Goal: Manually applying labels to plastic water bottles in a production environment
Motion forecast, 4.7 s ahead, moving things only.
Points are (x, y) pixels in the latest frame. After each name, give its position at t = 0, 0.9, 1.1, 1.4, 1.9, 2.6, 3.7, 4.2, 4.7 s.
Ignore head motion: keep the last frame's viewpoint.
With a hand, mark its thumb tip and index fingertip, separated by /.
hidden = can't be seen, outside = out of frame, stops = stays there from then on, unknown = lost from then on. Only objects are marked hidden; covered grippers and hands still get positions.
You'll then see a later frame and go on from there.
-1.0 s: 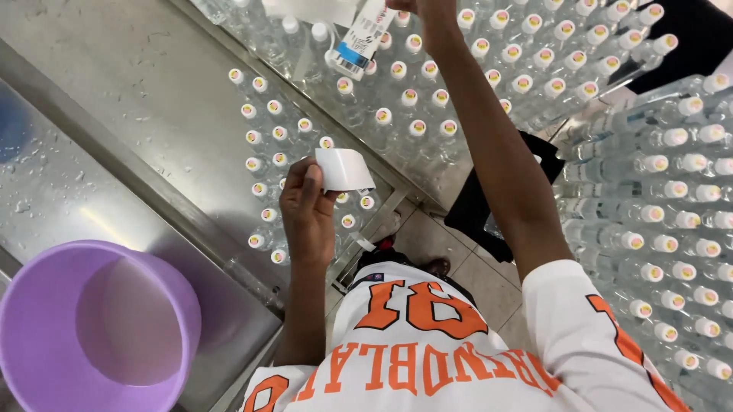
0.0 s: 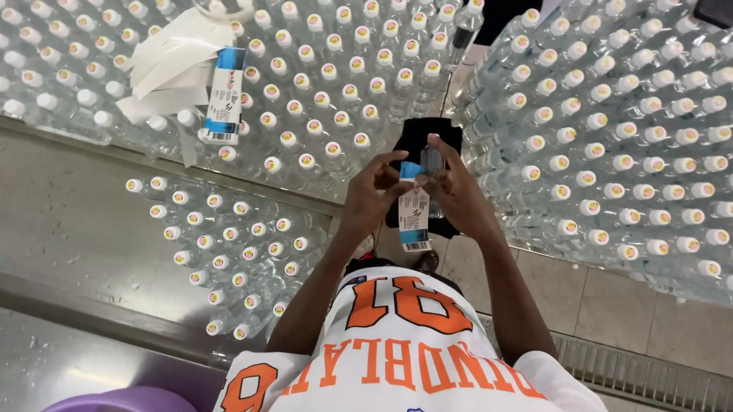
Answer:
clear plastic water bottle: (432, 167) (432, 167) (432, 167) (432, 167) (432, 167) (432, 172) (441, 189) (440, 197) (529, 205)
blue and white bottle label: (413, 207) (440, 197) (434, 196) (432, 198) (433, 199) (432, 196) (473, 202) (454, 229) hidden
left hand: (412, 183)/(406, 152) (421, 194)/(418, 198) (416, 193)/(412, 198) (417, 196)/(411, 200) (416, 197)/(410, 201) (418, 195)/(411, 196) (451, 165)/(420, 157) (453, 178)/(422, 162) (544, 233)/(519, 153)
right hand: (421, 179)/(432, 137) (456, 195)/(456, 205) (447, 192)/(450, 201) (446, 195)/(447, 203) (446, 196)/(447, 203) (427, 198)/(455, 196) (452, 223)/(470, 198) (462, 218)/(450, 200) (484, 217)/(517, 197)

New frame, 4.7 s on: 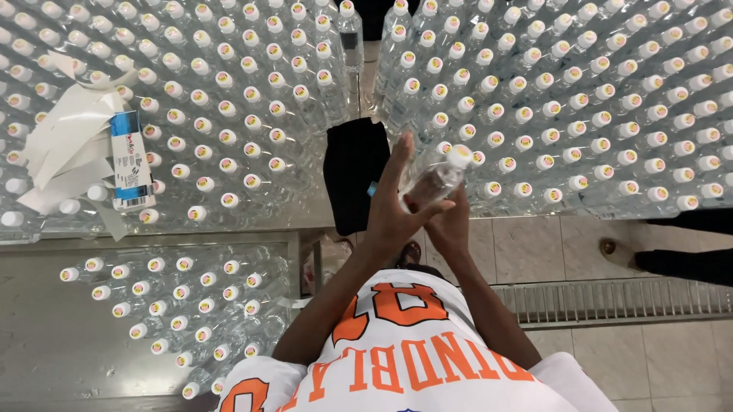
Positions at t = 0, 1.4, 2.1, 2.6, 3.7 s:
clear plastic water bottle: (436, 183) (434, 207) (446, 212) (577, 232) (566, 208)
left hand: (453, 206)/(408, 139) (428, 217)/(429, 190) (454, 220)/(447, 199) (516, 247)/(518, 221) (489, 212)/(497, 213)
right hand: (409, 204)/(432, 177) (424, 214)/(449, 189) (482, 232)/(499, 219) (555, 220)/(582, 221) (537, 210)/(586, 209)

